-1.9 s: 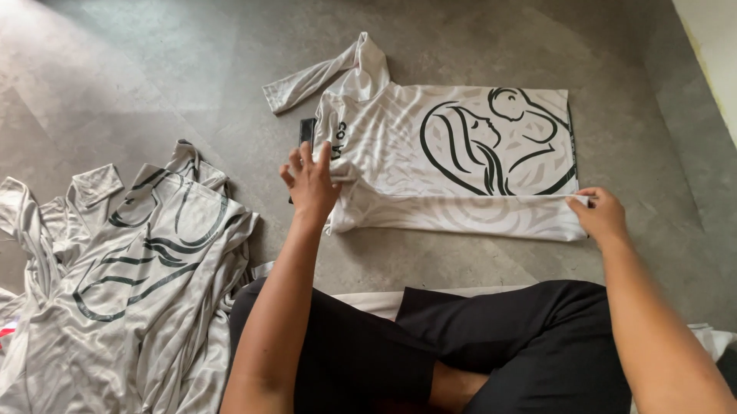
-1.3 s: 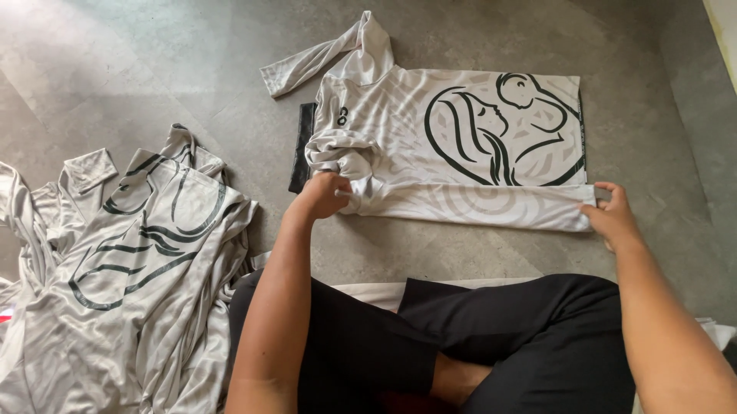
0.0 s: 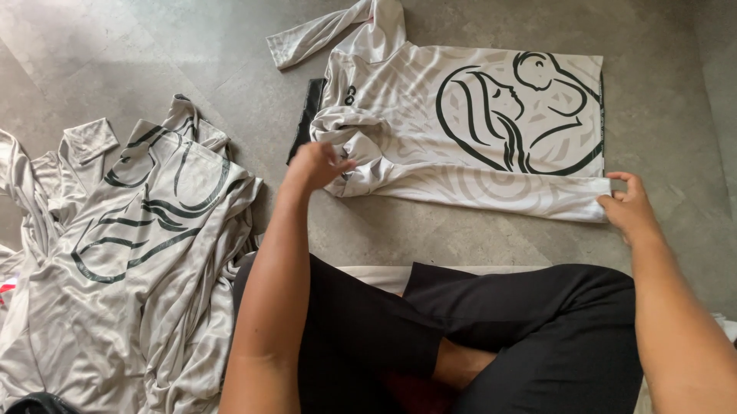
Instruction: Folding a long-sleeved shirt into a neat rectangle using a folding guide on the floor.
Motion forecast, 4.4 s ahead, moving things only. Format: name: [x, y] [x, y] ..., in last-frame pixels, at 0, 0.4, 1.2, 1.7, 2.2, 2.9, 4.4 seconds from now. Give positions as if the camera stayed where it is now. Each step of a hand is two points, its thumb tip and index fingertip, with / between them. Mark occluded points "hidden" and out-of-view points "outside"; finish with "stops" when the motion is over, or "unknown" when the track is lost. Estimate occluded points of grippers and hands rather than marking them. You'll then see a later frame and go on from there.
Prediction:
white long-sleeved shirt with black line-art print: [461, 127] [462, 126] [460, 126] [459, 133] [459, 143] stops
left hand: [352, 165]/[331, 165] [358, 164]/[357, 154] [349, 188]/[332, 176] [329, 175]/[325, 174] [334, 185]/[322, 186] [359, 191]/[344, 184] [339, 190]/[321, 187]
right hand: [605, 202]/[611, 176] [604, 199]/[595, 194] [599, 197]/[593, 179] [596, 206]/[596, 186] [599, 213]/[598, 194] [597, 206]/[593, 208] [601, 210]/[593, 212]

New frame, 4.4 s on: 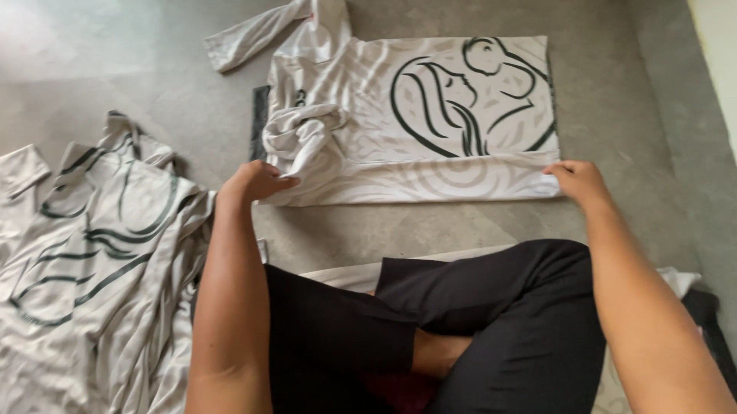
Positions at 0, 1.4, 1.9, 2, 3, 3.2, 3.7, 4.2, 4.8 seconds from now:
left hand: [295, 185]/[277, 184] [301, 147]/[305, 142] [313, 136]/[300, 128] [339, 147]/[333, 136] [394, 190]/[388, 155] stops
right hand: [554, 172]/[547, 174] [549, 160]/[544, 152] [526, 162]/[528, 146] [513, 164]/[513, 147] [401, 199]/[390, 165] [397, 201]/[386, 166] [512, 181]/[502, 146] [441, 175]/[431, 142] [464, 186]/[447, 161]

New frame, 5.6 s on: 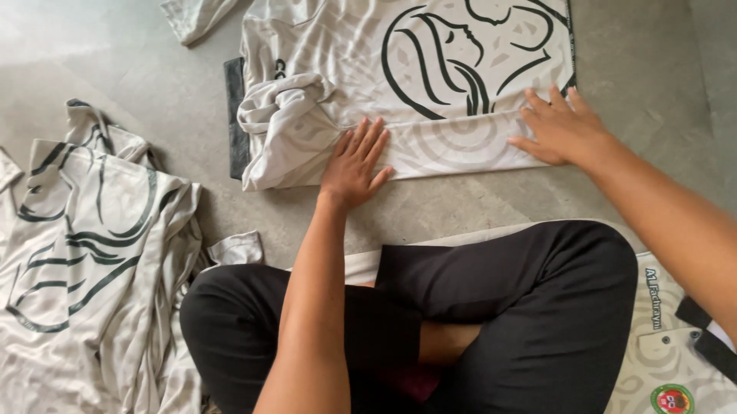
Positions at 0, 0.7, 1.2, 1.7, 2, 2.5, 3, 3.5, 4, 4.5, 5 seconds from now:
left hand: [390, 167]/[385, 129] [353, 169]/[354, 152] [258, 195]/[248, 172] [240, 179]/[243, 166] [251, 184]/[244, 174] [251, 175]/[246, 168] [253, 186]/[246, 170] [244, 185]/[246, 161] [246, 185]/[244, 166] [251, 187]/[241, 170] [259, 184]/[249, 172]
right hand: [514, 138]/[524, 108] [398, 192]/[405, 170] [399, 193]/[403, 171] [399, 193]/[402, 169] [398, 193]/[401, 169] [403, 195]/[402, 167] [406, 199]/[404, 167] [402, 196]/[399, 165] [401, 200]/[402, 167] [374, 159]/[380, 150] [321, 106]/[323, 91]

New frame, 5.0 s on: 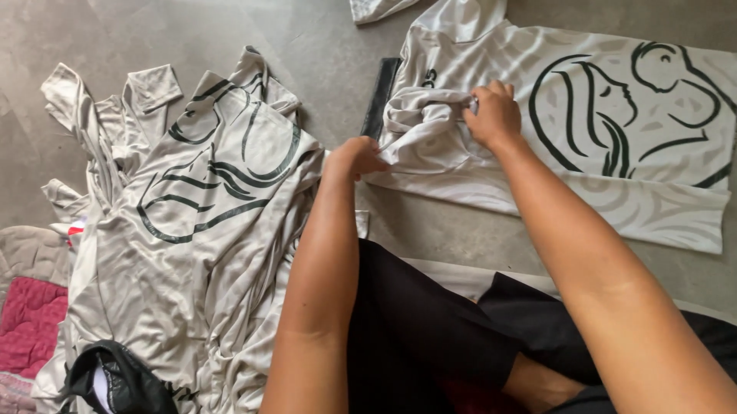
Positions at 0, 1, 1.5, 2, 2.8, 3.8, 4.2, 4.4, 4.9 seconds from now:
white long-sleeved shirt with black line-art print: [550, 127] [560, 126] [562, 122] [566, 125] [564, 119] [567, 125] [559, 127] stops
left hand: [386, 167]/[374, 153] [380, 162]/[374, 155] [395, 167]/[410, 135] [424, 127]/[425, 118] [421, 143]/[434, 116] [373, 155]/[387, 144] [368, 161]/[376, 157] [371, 164]/[375, 155] [398, 180]/[407, 175]
right hand: [466, 112]/[473, 99] outside [735, 198]/[723, 186] [735, 185]/outside [700, 175]/[698, 162] [716, 235]/[702, 220] [736, 237]/[726, 218] [732, 237]/[721, 220] [726, 229]/[718, 215]

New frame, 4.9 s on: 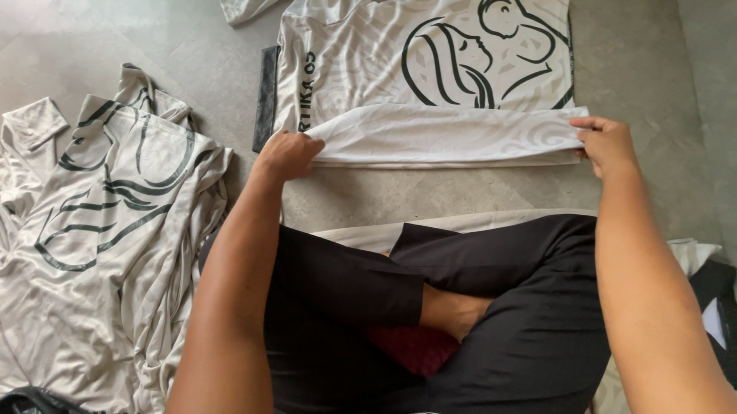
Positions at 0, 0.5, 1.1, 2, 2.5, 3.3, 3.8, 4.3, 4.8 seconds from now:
left hand: [302, 162]/[308, 156] [302, 181]/[302, 171] [282, 163]/[276, 151] [339, 176]/[344, 158] [339, 170]/[341, 163] [385, 169]/[383, 124] [385, 169]/[384, 126] [386, 168]/[386, 126] [364, 157]/[362, 127]
right hand: [580, 135]/[572, 125] [581, 133]/[577, 131] [490, 154]/[491, 156] [477, 177]/[480, 161] [480, 172]/[486, 166] [381, 154]/[377, 116] [519, 146]/[514, 113] [482, 154]/[480, 112] [414, 187]/[419, 145]

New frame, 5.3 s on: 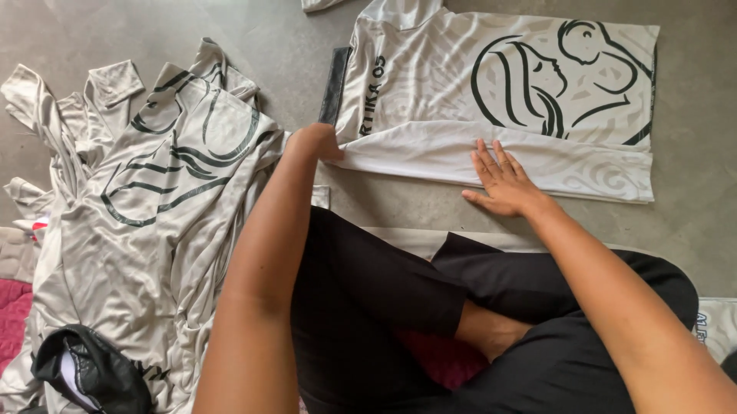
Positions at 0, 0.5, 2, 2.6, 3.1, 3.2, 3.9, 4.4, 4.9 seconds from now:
white long-sleeved shirt with black line-art print: [493, 101] [496, 102] [503, 99] [501, 104] [498, 103] [498, 104] [497, 128] stops
left hand: [338, 155]/[328, 149] [382, 179]/[388, 157] [378, 157]/[380, 158] [376, 177]/[381, 166] [380, 179]/[386, 170] [380, 178]/[386, 171] [380, 206]/[386, 198] [382, 210]/[390, 203] [405, 226]/[389, 208]
right hand: [466, 195]/[477, 156] [467, 195]/[477, 156] [648, 196]/[657, 198] [595, 176]/[612, 156] [531, 200]/[536, 191] [531, 199]/[535, 193] [540, 226]/[537, 219] [530, 230]/[537, 223] [528, 222]/[535, 221]

